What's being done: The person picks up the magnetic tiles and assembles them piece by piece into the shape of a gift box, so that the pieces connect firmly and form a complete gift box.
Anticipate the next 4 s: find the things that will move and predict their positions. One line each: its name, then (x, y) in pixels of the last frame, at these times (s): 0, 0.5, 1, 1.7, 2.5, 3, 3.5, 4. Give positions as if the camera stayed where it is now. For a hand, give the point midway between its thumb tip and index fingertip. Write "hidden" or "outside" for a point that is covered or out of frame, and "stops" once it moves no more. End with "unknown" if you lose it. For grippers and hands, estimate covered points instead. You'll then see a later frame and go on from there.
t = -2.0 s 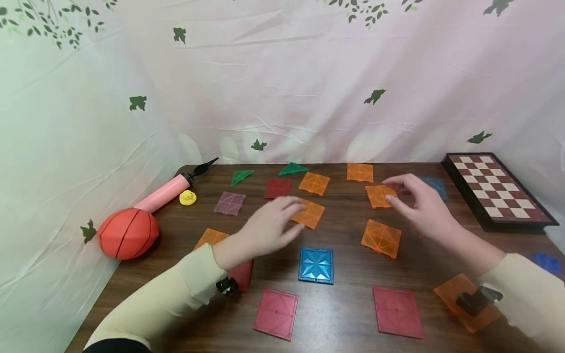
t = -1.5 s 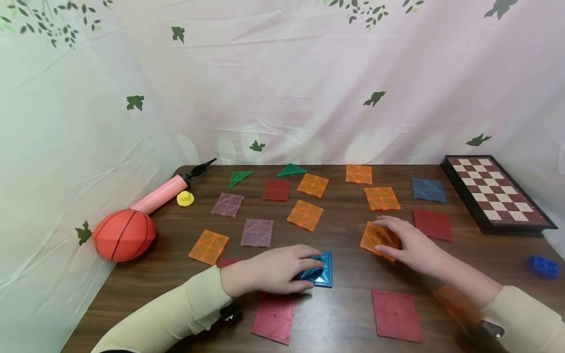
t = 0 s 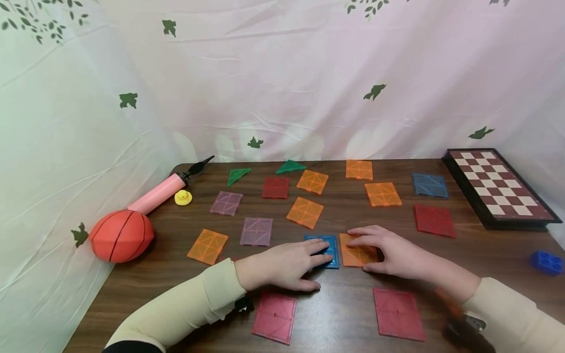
orange square tile: (383, 194) (383, 194) (381, 195) (358, 207) (348, 219) stops
right hand: (360, 259) (361, 244) (382, 203) (362, 217) (353, 233) (351, 246) stops

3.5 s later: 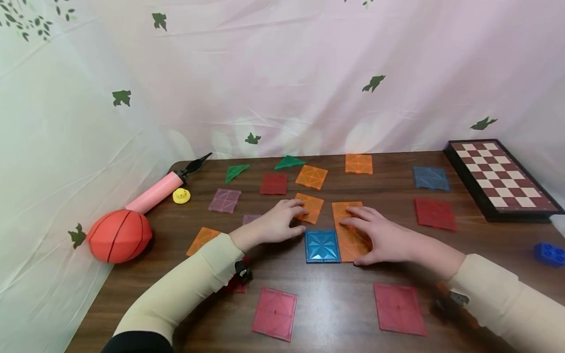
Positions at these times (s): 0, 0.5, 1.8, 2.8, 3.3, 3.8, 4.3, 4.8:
orange square tile: (307, 208) (313, 209) (318, 213) stops
dark red square tile: (435, 214) (435, 214) (434, 215) (379, 215) stops
orange square tile: (459, 304) (459, 304) (459, 304) (459, 304) (459, 304) (473, 301) (429, 265) (389, 246)
left hand: (312, 222) (319, 227) (335, 246) stops
right hand: (351, 244) (349, 243) (425, 220) (386, 225) (405, 229) (472, 304) (436, 278) (393, 255)

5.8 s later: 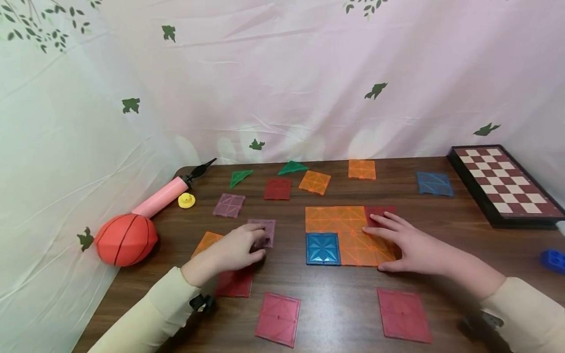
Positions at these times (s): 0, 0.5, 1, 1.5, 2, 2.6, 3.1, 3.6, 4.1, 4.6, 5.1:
purple square tile: (261, 232) (283, 243) (289, 247) stops
dark red square tile: (278, 188) (278, 188) (278, 188) (278, 188) (280, 190) (286, 209) (292, 217) stops
orange square tile: (362, 170) (362, 170) (362, 170) (362, 170) (362, 170) (362, 170) (362, 170) (362, 170) (362, 170) (359, 169) (348, 186)
left hand: (271, 245) (288, 262) (293, 268) (291, 228) (289, 207) (295, 231) (300, 242) (308, 247) stops

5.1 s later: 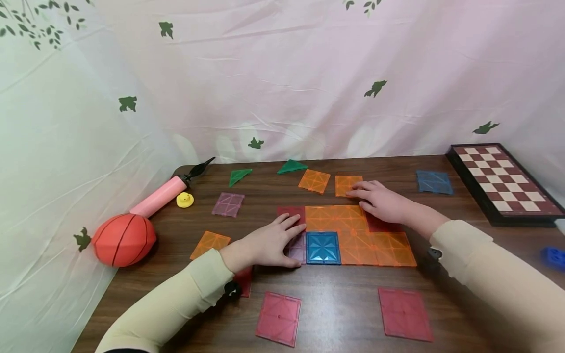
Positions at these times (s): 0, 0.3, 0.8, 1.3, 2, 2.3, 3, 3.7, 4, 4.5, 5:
orange square tile: (314, 180) (314, 180) (314, 180) (312, 181) (317, 194) stops
pinkish-red square tile: (404, 314) (404, 314) (404, 314) (404, 314) (404, 314) (404, 314) (404, 314) (404, 314) (404, 314) (407, 316) (371, 292)
right hand: (358, 200) (357, 206) (347, 200) (322, 191) (330, 204) (335, 209) (380, 242) (387, 249) unknown

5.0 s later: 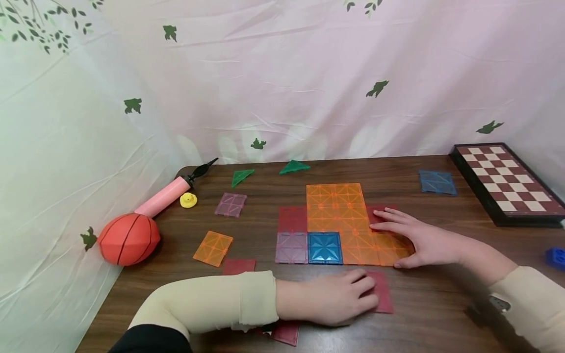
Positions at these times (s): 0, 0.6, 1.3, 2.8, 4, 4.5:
pinkish-red square tile: (373, 292) (367, 285) (365, 285) (365, 285) (367, 285) (371, 278)
pinkish-red square tile: (284, 332) (284, 332) (279, 318) (331, 284) hidden hidden
left hand: (374, 310) (370, 302) (288, 322) (335, 294) (359, 287) (364, 284)

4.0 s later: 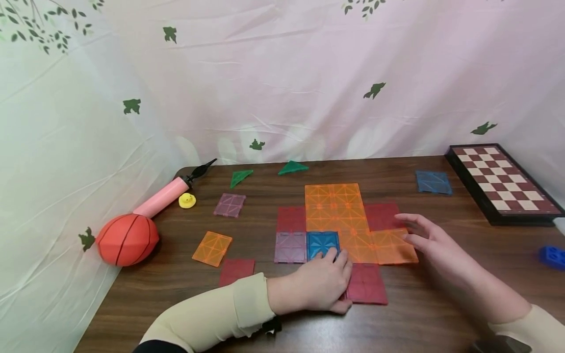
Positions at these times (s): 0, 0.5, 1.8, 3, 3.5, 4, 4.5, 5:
shiny blue square tile: (323, 245) (323, 245) (323, 245) (323, 245) (323, 245) (323, 245) (320, 238) (304, 220)
orange square tile: (358, 247) (358, 247) (358, 247) (358, 247) (358, 247) (358, 247) (352, 240) (319, 239)
orange square tile: (321, 218) (321, 218) (321, 218) (321, 218) (321, 218) (321, 218) (321, 215) (326, 207)
dark red square tile: (382, 217) (379, 209) (370, 209) (369, 208) (370, 208) (370, 208) (370, 210) (360, 234)
orange square tile: (394, 246) (389, 240) (379, 235) (379, 235) (379, 235) (378, 235) (375, 236) (330, 253)
purple square tile: (290, 247) (290, 247) hidden (295, 243) (304, 237) (305, 233) (301, 227) (294, 201)
dark red square tile: (291, 219) (291, 219) (291, 219) (296, 211) (304, 207) (304, 206) (305, 203) (316, 189)
orange square tile: (346, 193) (346, 193) (346, 193) (346, 193) (346, 193) (346, 193) (349, 193) (366, 210)
orange square tile: (319, 194) (319, 194) (319, 194) (319, 194) (319, 194) (319, 194) (322, 192) (347, 195)
pinkish-red square tile: (365, 283) (370, 276) (365, 258) (365, 258) (365, 258) (365, 258) (358, 258) (305, 250)
pinkish-red square tile: hidden hidden (325, 258) (325, 258) (325, 258) (325, 258) (319, 255) (290, 226)
left hand: (357, 285) (363, 283) (316, 223) (292, 216) (309, 219) (305, 232) (305, 233) (287, 204)
right hand: (404, 227) (399, 214) (385, 214) (384, 215) (385, 214) (382, 194) (379, 196) (384, 223)

